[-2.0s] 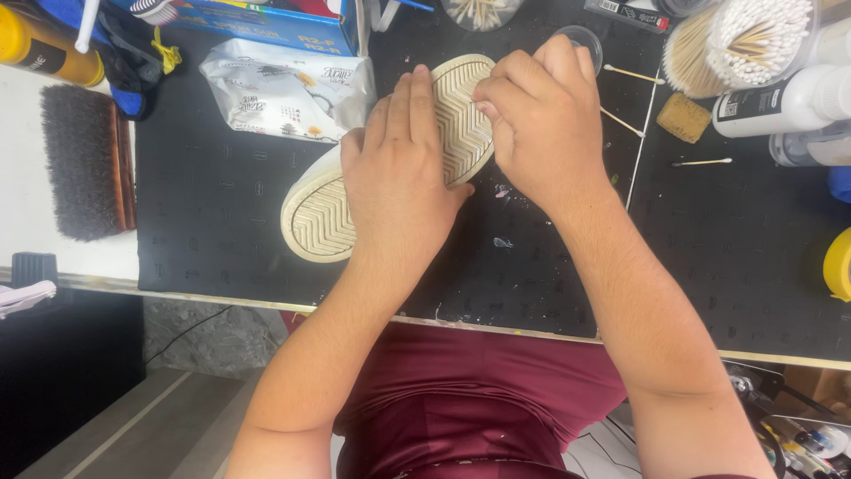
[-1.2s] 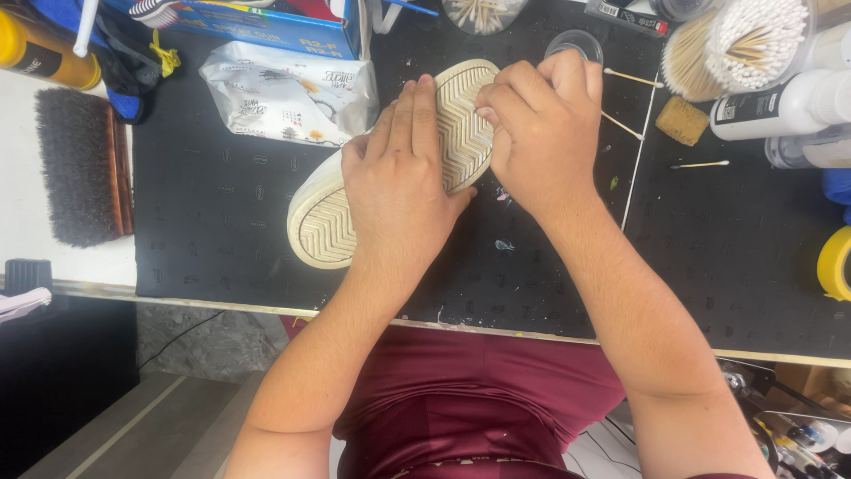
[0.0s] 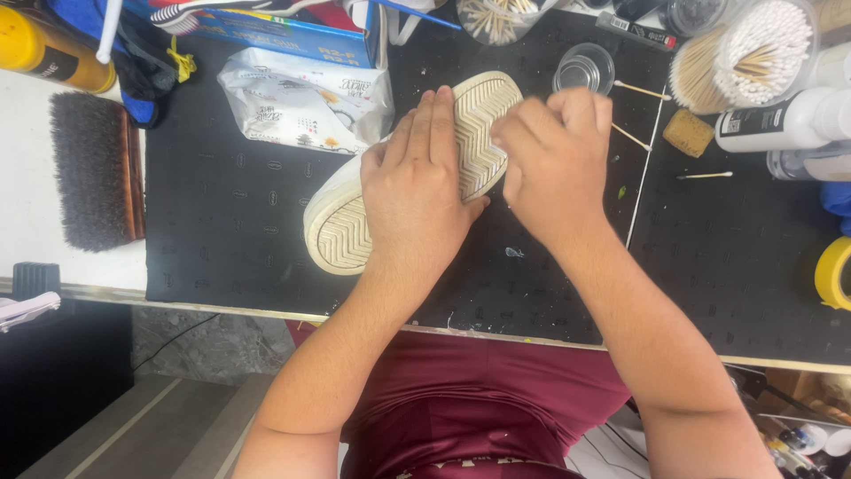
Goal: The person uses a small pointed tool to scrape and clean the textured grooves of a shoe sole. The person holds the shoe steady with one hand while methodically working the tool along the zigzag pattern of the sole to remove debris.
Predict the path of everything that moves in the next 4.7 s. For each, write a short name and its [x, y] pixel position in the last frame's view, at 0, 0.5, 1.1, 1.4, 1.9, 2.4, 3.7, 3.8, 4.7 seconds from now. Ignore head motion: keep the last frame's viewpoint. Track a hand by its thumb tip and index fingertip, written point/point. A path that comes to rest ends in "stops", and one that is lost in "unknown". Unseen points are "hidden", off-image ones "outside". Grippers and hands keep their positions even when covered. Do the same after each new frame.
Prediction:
left hand: [480, 205]/[439, 89] [482, 207]/[441, 90] [480, 211]/[445, 92] [480, 209]/[444, 92] [480, 212]/[445, 96] [466, 227]/[456, 104] [448, 237]/[466, 115] stops
right hand: [514, 140]/[501, 140] [516, 143]/[501, 143] [507, 142]/[503, 146] [519, 142]/[504, 135] [522, 155]/[506, 150] [512, 173]/[500, 166] [519, 201]/[503, 191] stops

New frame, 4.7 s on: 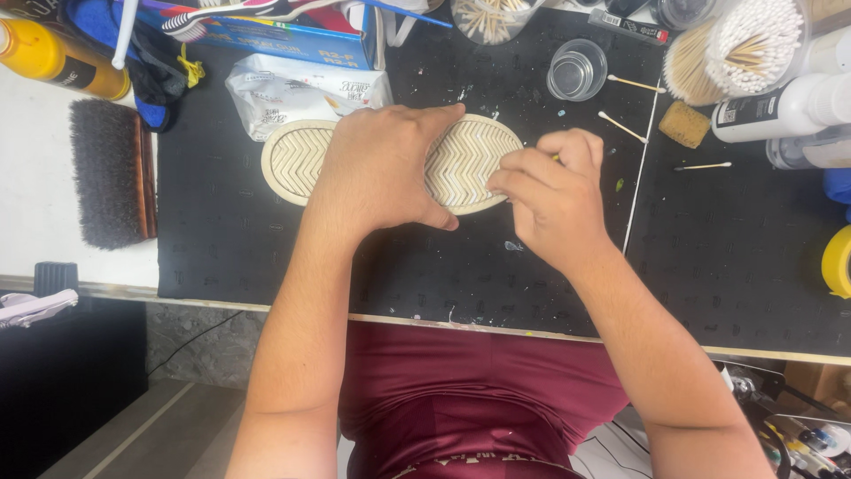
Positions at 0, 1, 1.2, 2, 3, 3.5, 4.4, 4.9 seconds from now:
small yellow-handled pointed tool: [552, 158] [515, 170] hidden hidden hidden hidden hidden [527, 171]
right hand: [508, 191]/[496, 188] [493, 172]/[493, 165] [492, 176]/[492, 173] [495, 174]/[490, 173] [503, 179]/[496, 180] [498, 167]/[491, 167] [499, 174]/[493, 174] [504, 163]/[507, 158]

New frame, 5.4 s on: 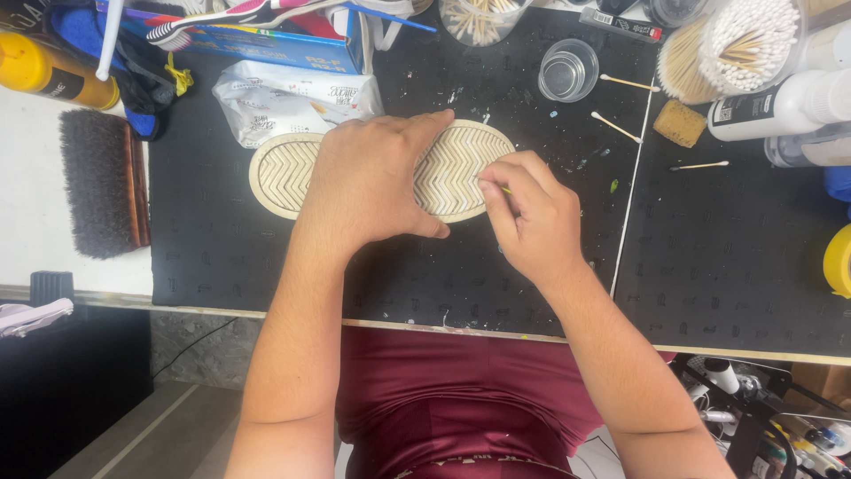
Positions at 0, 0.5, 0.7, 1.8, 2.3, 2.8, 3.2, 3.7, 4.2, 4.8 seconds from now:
white sneaker with cream zigzag sole: [383, 173] [383, 174] [383, 171] [384, 175] [388, 177] [390, 182] [397, 185] [390, 182] stops
left hand: [434, 236]/[445, 113] [437, 237]/[448, 111] [435, 235]/[442, 113] [433, 238]/[444, 114] [437, 236]/[448, 115] [431, 247]/[470, 133] [467, 164]/[470, 135] [456, 154]/[464, 135] stops
right hand: [485, 183]/[485, 176] [490, 175]/[490, 168] [486, 180]/[488, 174] [482, 189]/[482, 183] [496, 179]/[494, 171] [507, 172]/[509, 164] [504, 173]/[498, 168] [505, 174]/[496, 168] stops

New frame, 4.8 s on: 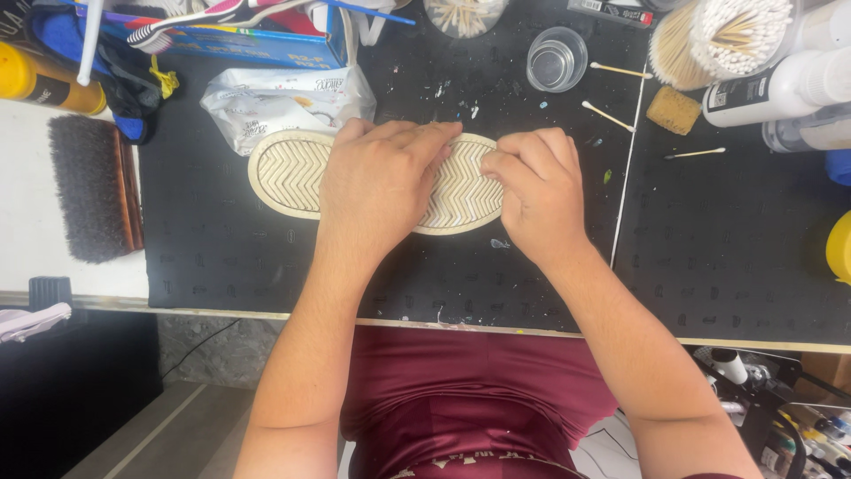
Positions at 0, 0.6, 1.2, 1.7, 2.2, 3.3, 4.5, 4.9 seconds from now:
left hand: [446, 148]/[454, 128] [447, 150]/[453, 128] [448, 143]/[445, 132] [450, 143]/[447, 134] [450, 136]/[446, 130] [449, 137]/[445, 131] [449, 128]/[444, 128] [450, 127]/[443, 127]
right hand: [493, 169]/[485, 167] [496, 161]/[486, 157] [497, 161]/[500, 150] [488, 165]/[490, 154] [492, 145]/[482, 140] [484, 210]/[473, 204] [498, 206]/[478, 197] [491, 204]/[482, 203]

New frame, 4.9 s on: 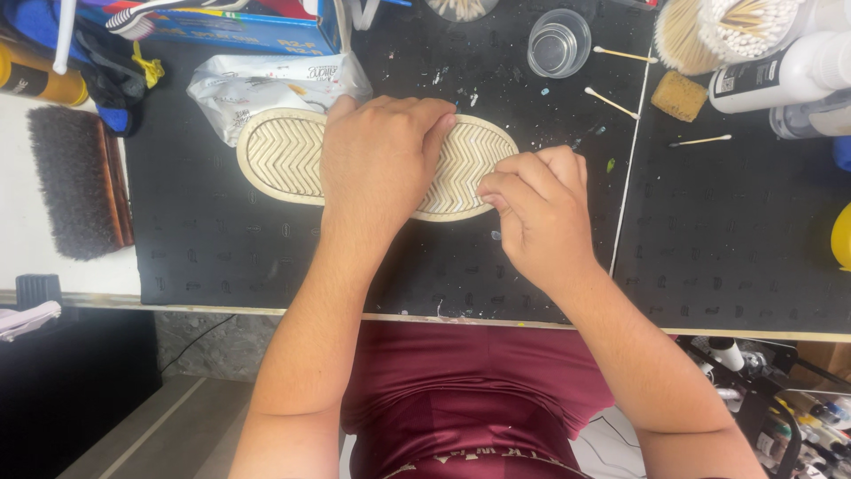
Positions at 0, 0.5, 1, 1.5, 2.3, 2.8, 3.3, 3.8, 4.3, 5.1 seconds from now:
white sneaker with cream zigzag sole: [379, 162] [379, 162] [377, 165] [378, 164] [393, 181] [397, 150] stops
small yellow-handled pointed tool: hidden hidden hidden hidden [546, 177] [507, 159] hidden hidden hidden hidden
left hand: [449, 114]/[442, 113] [449, 114]/[442, 113] [449, 115]/[441, 117] [449, 115]/[441, 114] [433, 229]/[453, 112] [450, 207]/[449, 74] stops
right hand: [492, 194]/[483, 193] [491, 201]/[483, 199] [481, 183]/[480, 174] [490, 184]/[483, 181] [519, 179]/[524, 170] [493, 162]/[491, 155] [493, 155]/[488, 154] [493, 161]/[486, 159] [498, 168]/[486, 168] [499, 166]/[488, 166]

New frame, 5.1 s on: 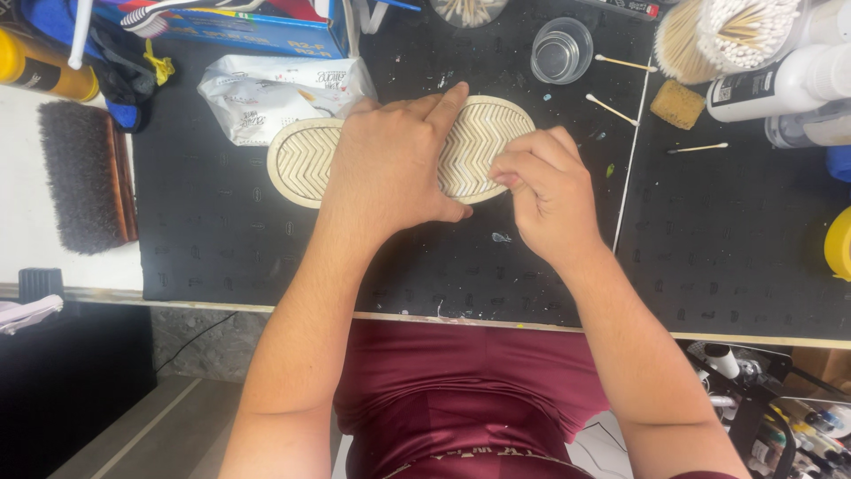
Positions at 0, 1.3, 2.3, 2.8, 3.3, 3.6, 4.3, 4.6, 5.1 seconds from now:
white sneaker with cream zigzag sole: [403, 154] [402, 155] [402, 155] [398, 154] [398, 172] stops
left hand: [458, 216]/[455, 82] [458, 217]/[456, 81] [456, 219]/[456, 85] [456, 218]/[453, 81] [462, 214]/[432, 86] [470, 211]/[427, 89] [473, 207]/[423, 86] stops

